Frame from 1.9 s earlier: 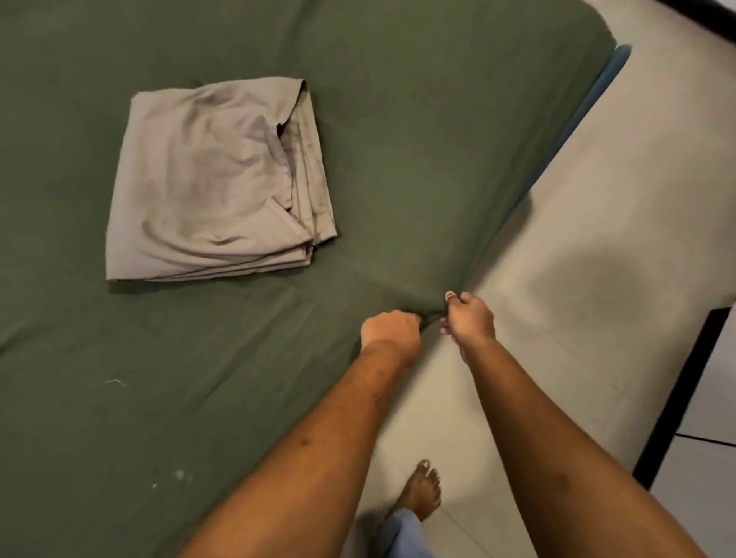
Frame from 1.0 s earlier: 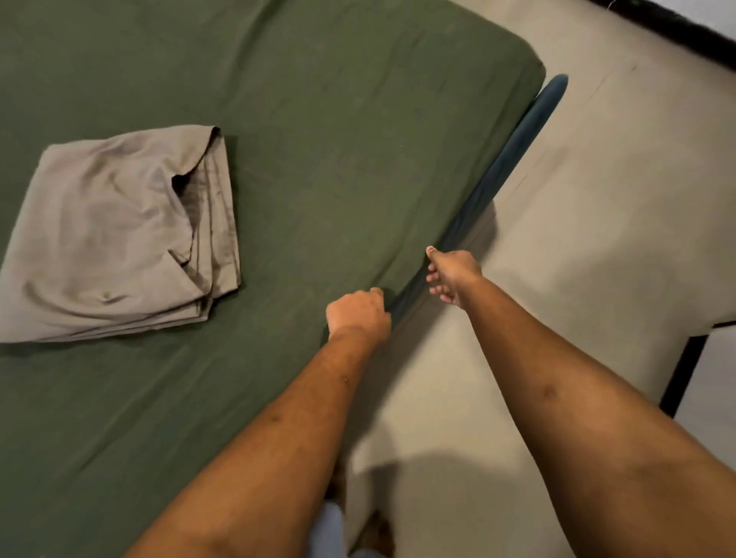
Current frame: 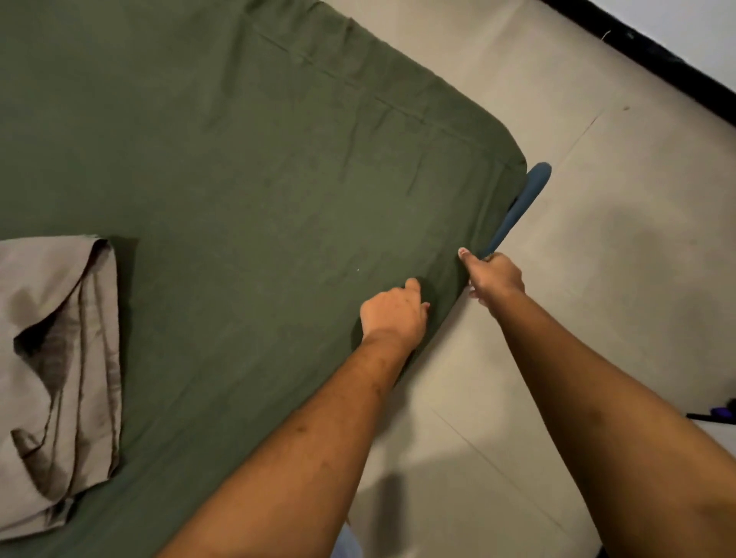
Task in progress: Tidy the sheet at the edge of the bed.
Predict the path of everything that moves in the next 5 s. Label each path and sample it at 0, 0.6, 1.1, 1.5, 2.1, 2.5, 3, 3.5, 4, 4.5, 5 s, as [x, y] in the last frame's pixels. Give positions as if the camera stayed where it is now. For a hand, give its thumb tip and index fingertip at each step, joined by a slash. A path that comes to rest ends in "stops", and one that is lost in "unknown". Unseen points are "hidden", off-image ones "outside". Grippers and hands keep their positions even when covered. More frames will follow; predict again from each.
green bed sheet: [230, 242] [291, 196] [342, 190] [344, 139] [318, 182] [326, 170] [356, 110] [356, 88] [317, 115] [286, 112] [277, 109]
left hand: [425, 297]/[408, 288] [467, 211]/[448, 213] [493, 157]/[465, 171] [505, 112]/[479, 124] [471, 99]/[447, 119] [463, 90]/[445, 108] [458, 88]/[445, 103] [438, 59]/[431, 85] [376, 31]/[363, 58] [354, 20]/[350, 42] [331, 5]/[332, 22]
right hand: [456, 245]/[469, 266] [492, 209]/[510, 229] [504, 127]/[510, 143] [515, 126]/[520, 141] [417, 80]/[426, 95] [427, 66]/[445, 78] [387, 56]/[403, 65] [388, 48]/[407, 43] [317, 8]/[340, 19] [327, 4]/[338, 16] outside

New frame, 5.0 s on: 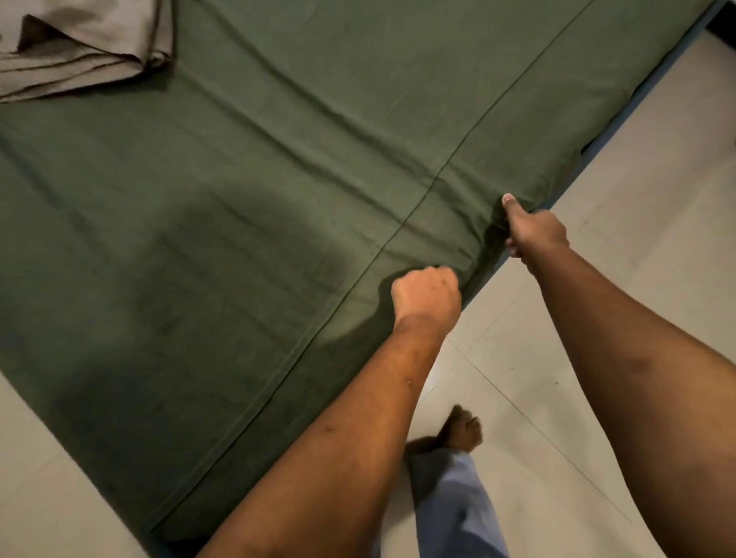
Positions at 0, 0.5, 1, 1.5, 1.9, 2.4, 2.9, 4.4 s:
green bed sheet: [276, 207] [321, 184] [363, 160] [401, 129] [424, 73] [449, 52] [493, 20] outside
left hand: [449, 274]/[440, 278] [514, 220]/[486, 206] [541, 184]/[515, 177] [579, 156]/[553, 153] [603, 111]/[572, 119] [632, 89]/[601, 93] [660, 57]/[632, 52] outside
right hand: [504, 186]/[508, 224] [563, 184]/[553, 207] [568, 129]/[563, 169] [603, 140]/[595, 162] [636, 76]/[628, 111] [658, 82]/[641, 103] [672, 17]/[661, 50] outside

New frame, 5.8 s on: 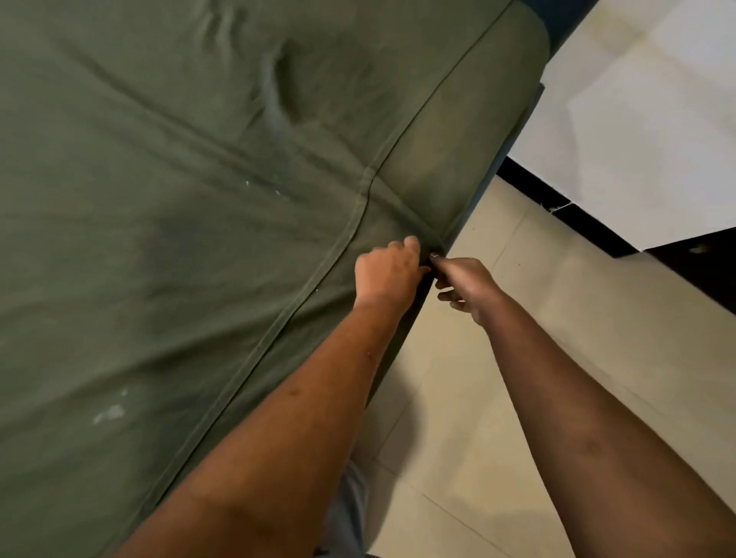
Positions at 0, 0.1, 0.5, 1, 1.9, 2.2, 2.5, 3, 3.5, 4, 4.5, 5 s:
green bed sheet: [219, 219] [226, 208] [259, 179] [312, 137] [343, 85] [344, 60] [336, 54] [342, 37] [332, 38] [329, 35] [260, 7] [245, 37]
left hand: [427, 260]/[406, 249] [437, 250]/[410, 237] [455, 202]/[422, 200] [492, 156]/[464, 150] [522, 96]/[493, 99] [533, 45]/[499, 73] [532, 41]/[508, 48] [527, 28]/[528, 5] [535, 36]/[534, 6] [534, 34]/[529, 8] [442, 1]/outside outside
right hand: [431, 257]/[430, 275] [439, 237]/[440, 254] [459, 183]/[461, 205] [511, 133]/[507, 157] [565, 66]/[551, 91] [534, 55]/[530, 77] [570, 57]/[556, 74] [553, 45]/[541, 50] [551, 55]/[544, 62] [544, 58]/[537, 61] outside outside

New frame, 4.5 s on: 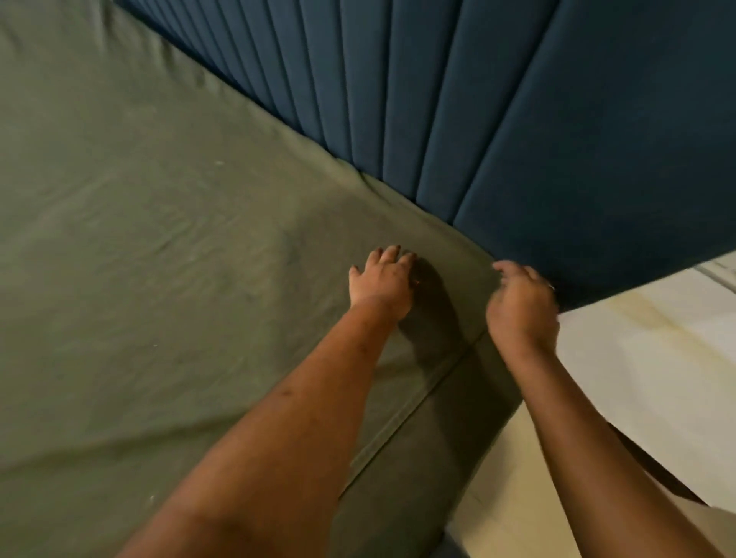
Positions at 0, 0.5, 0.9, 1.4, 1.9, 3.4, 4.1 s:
green bed sheet: [201, 299] [198, 303] [168, 292] [166, 315] [235, 346] [45, 477] outside
left hand: [414, 278]/[412, 247] [413, 249]/[414, 222] [395, 237]/[393, 208] [395, 268]/[374, 238] [484, 406]/[451, 360] outside outside
right hand: [509, 284]/[505, 257] [417, 238]/[426, 219] [407, 230]/[421, 227] [402, 221]/[422, 228] [534, 339]/[544, 356] [233, 518]/[220, 462] outside

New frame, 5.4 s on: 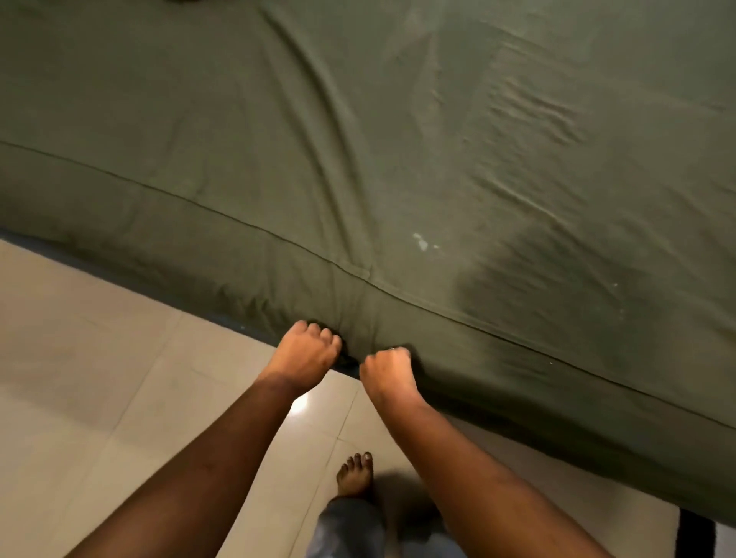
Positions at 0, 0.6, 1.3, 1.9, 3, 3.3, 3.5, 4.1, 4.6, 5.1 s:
green bed sheet: [391, 196] [358, 208] [376, 242] [394, 227] [249, 188] [199, 166] [197, 160] [171, 150] [151, 143] [102, 114]
left hand: [299, 378]/[312, 365] [283, 315]/[276, 321] [296, 318]/[308, 306] [319, 326]/[349, 330] [160, 265]/[169, 284] [146, 252]/[144, 270] [143, 265]/[135, 283] [49, 220]/[64, 241] [45, 232]/[51, 242] outside
right hand: [379, 367]/[378, 374] [328, 333]/[323, 334] [319, 388]/[336, 345] [354, 399]/[373, 358] [200, 296]/[212, 297] [185, 279]/[201, 301] [185, 289]/[197, 307] [98, 255]/[119, 277] [96, 263]/[81, 276] outside

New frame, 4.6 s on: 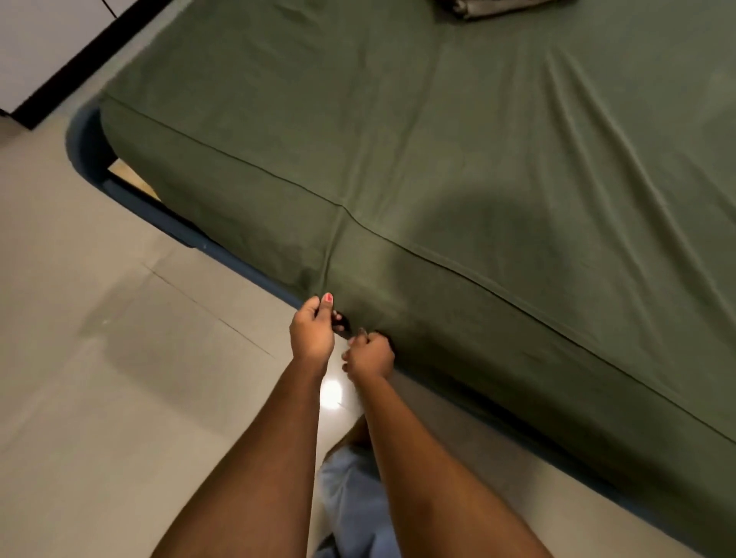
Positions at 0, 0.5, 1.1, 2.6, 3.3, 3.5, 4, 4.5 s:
green bed sheet: [460, 213] [417, 174] [350, 140] [333, 126] [305, 72] [310, 82] [341, 48] [343, 21]
left hand: [326, 296]/[336, 311] [228, 221]/[231, 245] [185, 213]/[186, 228] [112, 162]/[108, 163] [97, 122]/[104, 134] [109, 97]/[105, 105] [178, 15]/[172, 27] [165, 18]/[171, 36]
right hand: [359, 331]/[345, 345] [254, 270]/[251, 288] [230, 242]/[207, 241] [132, 152]/[140, 170] [80, 103]/[99, 113] [111, 91]/[132, 102] [154, 30]/[164, 45] [176, 2]/[189, 11]

